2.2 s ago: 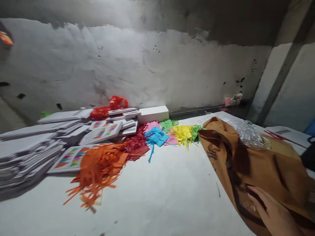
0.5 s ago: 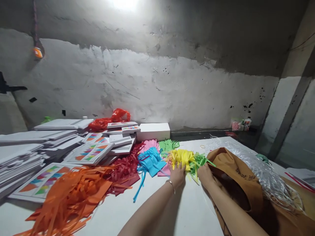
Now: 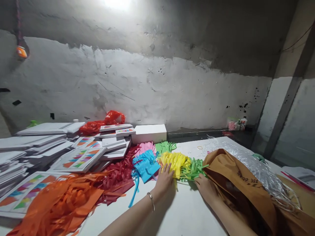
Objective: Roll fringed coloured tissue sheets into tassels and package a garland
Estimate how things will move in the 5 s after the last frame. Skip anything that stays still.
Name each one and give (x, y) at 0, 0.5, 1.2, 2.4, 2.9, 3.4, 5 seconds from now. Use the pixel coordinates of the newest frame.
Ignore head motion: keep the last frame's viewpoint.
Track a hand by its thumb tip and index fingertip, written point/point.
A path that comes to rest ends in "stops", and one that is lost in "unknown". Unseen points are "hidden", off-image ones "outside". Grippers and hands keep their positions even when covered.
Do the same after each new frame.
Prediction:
green fringed tissue sheet: (194, 170) (195, 180) (194, 181) (196, 182) (210, 210) outside hidden
left hand: (176, 180)/(178, 174) (192, 186)/(193, 190) (192, 187)/(194, 188) (191, 185)/(190, 188) (183, 166)/(182, 165) outside/(219, 214) unknown
right hand: (192, 183)/(194, 180) (194, 193)/(197, 194) (195, 185)/(196, 188) (204, 191)/(203, 190) unknown

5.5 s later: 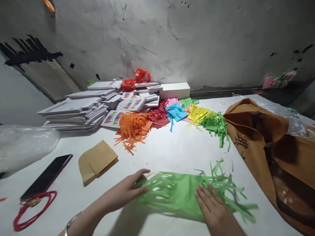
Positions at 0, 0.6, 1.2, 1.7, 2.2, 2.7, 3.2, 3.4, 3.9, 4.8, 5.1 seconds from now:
green fringed tissue sheet: (186, 195) (191, 194) (191, 193) (195, 196) (196, 192) (190, 192) (192, 190) (189, 190) (191, 191) (187, 190) (187, 191)
left hand: (150, 188)/(154, 176) (184, 213)/(191, 208) (188, 214)/(191, 207) (179, 201)/(183, 209) (179, 201)/(186, 206) (175, 178)/(174, 186) (181, 191)/(186, 192) (183, 189)/(188, 189) (180, 183)/(182, 188) (181, 179)/(179, 176) (182, 182)/(184, 185)
right hand: (207, 205)/(195, 194) (208, 214)/(199, 212) (205, 204)/(200, 208) (217, 206)/(211, 190) (220, 211)/(214, 192) (201, 178)/(203, 186) (203, 175)/(200, 170) (199, 192)/(190, 187) (201, 184)/(200, 189) (198, 181)/(192, 183) (194, 182)/(189, 182)

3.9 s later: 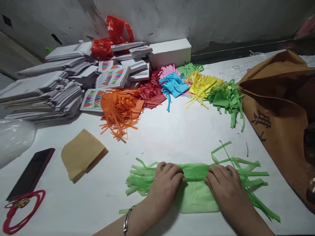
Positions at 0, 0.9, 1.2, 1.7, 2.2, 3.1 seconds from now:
left hand: (183, 175)/(185, 180) (183, 168)/(181, 165) (185, 173)/(188, 177) (185, 179)/(187, 178) (182, 171)/(181, 175) (185, 173)/(185, 177)
right hand: (209, 176)/(207, 180) (205, 173)/(197, 173) (199, 173)/(193, 172) (209, 178)/(198, 172) (207, 169)/(207, 175) (199, 176)/(194, 183)

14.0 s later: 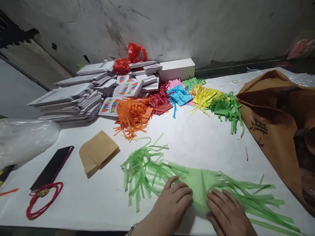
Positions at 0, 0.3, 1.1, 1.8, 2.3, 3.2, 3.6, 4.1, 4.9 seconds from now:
green fringed tissue sheet: (199, 186) (200, 184) (196, 182) (199, 188) (198, 187) (200, 189) (195, 188) (192, 192) (202, 196)
left hand: (190, 200)/(196, 206) (184, 182)/(185, 189) (184, 168)/(184, 169) (183, 185)/(186, 192) (183, 181)/(184, 186) (183, 184)/(185, 190) (184, 187)/(190, 190) (187, 189)/(188, 193) (188, 187)/(192, 192)
right hand: (214, 213)/(206, 205) (215, 194)/(212, 193) (210, 198)/(198, 188) (216, 192)/(214, 196) (212, 188)/(206, 185) (216, 188)/(214, 189) (206, 192)/(198, 190) (199, 192)/(196, 199) (219, 197)/(217, 203)

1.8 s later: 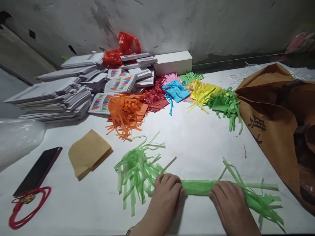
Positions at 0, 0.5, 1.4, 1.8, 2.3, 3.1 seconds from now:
green fringed tissue sheet: (197, 187) (196, 187) (198, 189) (192, 188) (190, 192) (200, 195)
left hand: (180, 186)/(184, 192) (180, 180)/(181, 186) (180, 184)/(183, 190) (181, 187)/(188, 190) (184, 188)/(186, 193) (185, 187)/(189, 192)
right hand: (214, 191)/(212, 195) (211, 188)/(204, 184) (215, 187)/(212, 188) (204, 192)/(196, 190) (197, 192)/(194, 199) (217, 196)/(215, 202)

